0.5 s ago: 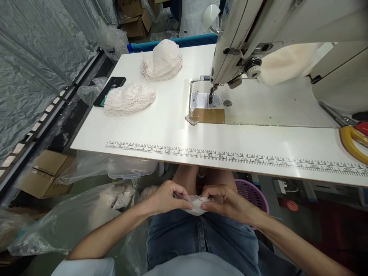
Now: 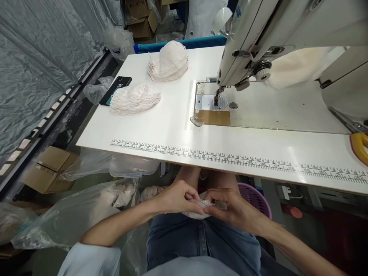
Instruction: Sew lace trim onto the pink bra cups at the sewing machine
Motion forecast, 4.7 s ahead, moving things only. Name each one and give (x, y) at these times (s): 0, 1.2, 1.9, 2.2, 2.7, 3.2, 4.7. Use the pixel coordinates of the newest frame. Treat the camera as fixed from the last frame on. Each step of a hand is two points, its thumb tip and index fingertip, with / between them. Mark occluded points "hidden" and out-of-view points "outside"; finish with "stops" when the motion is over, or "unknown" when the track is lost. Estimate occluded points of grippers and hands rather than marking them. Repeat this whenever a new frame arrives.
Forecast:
pale pink lace bra cup: (198, 209) (207, 212) (210, 209) (219, 218) (216, 208) (204, 207) (202, 202)
red and yellow handled scissors: (359, 140) (359, 140) (359, 140) (359, 140) (318, 176) (269, 219) (241, 212)
left hand: (209, 214)/(201, 209) (216, 211)/(205, 207) (222, 210)/(210, 205) (223, 218)/(214, 212) (221, 206)/(213, 197) (207, 207)/(209, 200) (211, 198)/(209, 197)
right hand: (203, 206)/(206, 211) (210, 204)/(215, 210) (213, 203)/(217, 208) (258, 211)/(257, 213) unknown

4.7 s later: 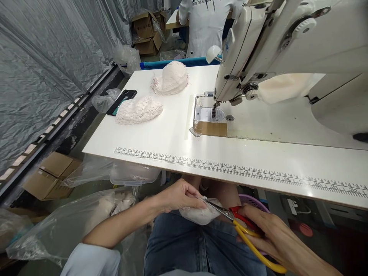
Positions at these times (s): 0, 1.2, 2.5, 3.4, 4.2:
pale pink lace bra cup: (201, 212) (202, 212) (198, 209) (205, 218) (205, 215)
red and yellow handled scissors: (240, 223) (238, 220) (312, 156) (315, 158) (315, 158)
left hand: (210, 208)/(207, 207) (211, 207)/(208, 207) (203, 206)/(202, 204) (206, 223)/(207, 216) (206, 216)/(202, 219)
right hand: (236, 230)/(244, 230) (236, 225)/(238, 218) (314, 176)/(304, 162) (210, 217)/(212, 220) (210, 218)/(213, 219)

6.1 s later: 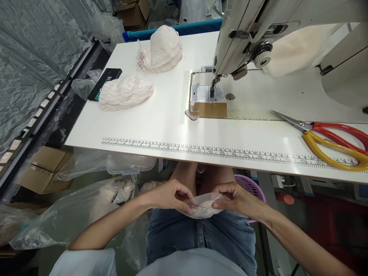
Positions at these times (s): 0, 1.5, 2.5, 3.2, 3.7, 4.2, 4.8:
left hand: (195, 215)/(198, 207) (186, 208)/(194, 202) (194, 213)/(193, 210) (204, 215)/(196, 213) stops
right hand: (211, 206)/(212, 206) (211, 205)/(213, 208) (204, 212)/(202, 212) (202, 215)/(203, 214) (203, 213)/(205, 213) (205, 214)/(206, 211) (204, 209)/(206, 212)

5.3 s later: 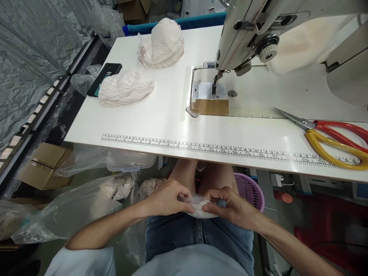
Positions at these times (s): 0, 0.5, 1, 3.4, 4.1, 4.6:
pale pink lace bra cup: (200, 208) (204, 213) (207, 218) (210, 207) (208, 208) (206, 208)
red and yellow handled scissors: (321, 133) (321, 133) (321, 133) hidden (250, 221) (248, 219)
left hand: (197, 212)/(189, 210) (210, 220)/(204, 204) (216, 220)/(205, 213) (219, 211)/(215, 204) (216, 210)/(213, 203) (215, 210)/(212, 203)
right hand: (202, 208)/(204, 213) (204, 208)/(208, 217) (209, 212)/(212, 219) unknown

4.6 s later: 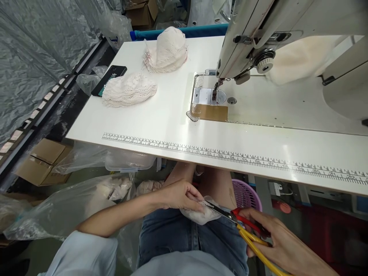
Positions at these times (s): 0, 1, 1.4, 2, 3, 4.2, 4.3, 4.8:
left hand: (211, 213)/(208, 207) (211, 215)/(208, 206) (211, 214)/(208, 206) (213, 214)/(210, 207) (214, 215)/(209, 211) (220, 215)/(212, 211) (220, 216)/(212, 210) (215, 219)/(213, 209)
right hand: (246, 236)/(235, 218) (246, 236)/(237, 225) (242, 236)/(237, 226) (240, 237)/(236, 226) (242, 236)/(233, 219) (238, 231)/(232, 217) (237, 230)/(234, 220) (235, 232)/(233, 211)

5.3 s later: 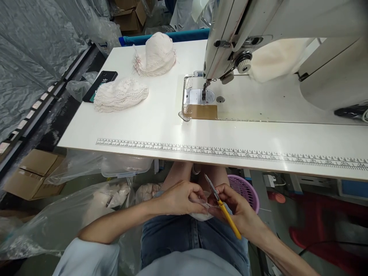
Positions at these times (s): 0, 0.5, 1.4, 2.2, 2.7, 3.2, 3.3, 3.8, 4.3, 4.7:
red and yellow handled scissors: (221, 204) (223, 203) (221, 199) (225, 198) (220, 200) (224, 199) (223, 201) (221, 203) (223, 201) (238, 216)
left hand: (211, 215)/(206, 205) (209, 213)/(206, 209) (205, 215)/(205, 211) (199, 214)/(200, 206) (210, 216)/(200, 210) (208, 212)/(205, 209) (208, 211)/(205, 208) (206, 211)/(203, 209) (206, 211)/(204, 208) (206, 210)/(204, 205)
right hand: (208, 211)/(215, 200) (208, 211)/(215, 200) (208, 210)/(215, 199) (210, 208)/(215, 197) (207, 207)/(214, 198) (211, 209)/(216, 198) (211, 212)/(215, 198) (208, 210)/(214, 199) (211, 210)/(216, 199) (231, 226)/(229, 207)

